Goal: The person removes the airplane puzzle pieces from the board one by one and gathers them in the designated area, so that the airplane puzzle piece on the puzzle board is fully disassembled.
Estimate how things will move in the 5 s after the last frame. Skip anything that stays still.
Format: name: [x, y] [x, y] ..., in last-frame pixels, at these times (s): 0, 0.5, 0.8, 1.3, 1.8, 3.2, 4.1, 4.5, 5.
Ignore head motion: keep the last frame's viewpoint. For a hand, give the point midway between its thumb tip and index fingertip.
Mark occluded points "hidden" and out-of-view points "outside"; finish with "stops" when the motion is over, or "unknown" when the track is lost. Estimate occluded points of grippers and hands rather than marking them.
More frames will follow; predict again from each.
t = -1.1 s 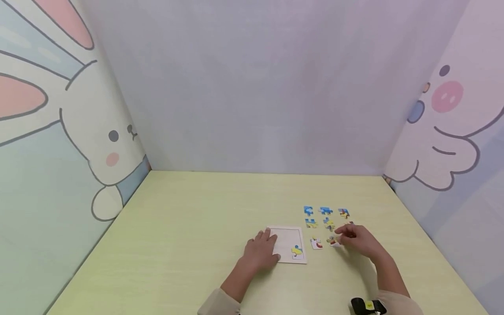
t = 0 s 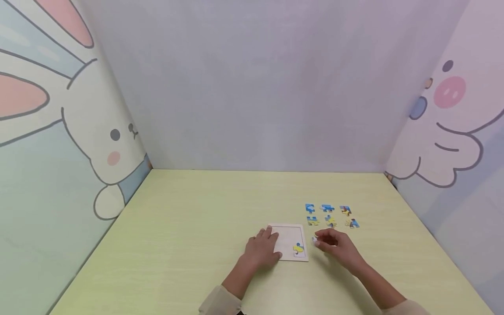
yellow, blue and white corner puzzle piece: [298, 249] [298, 249] [298, 249] [298, 249] [302, 244] [325, 247] [358, 244] [359, 240] [360, 239]
right hand: [317, 242] [307, 249] [304, 254] [303, 254] [307, 249] [332, 253] [365, 244] [367, 240] [367, 240]

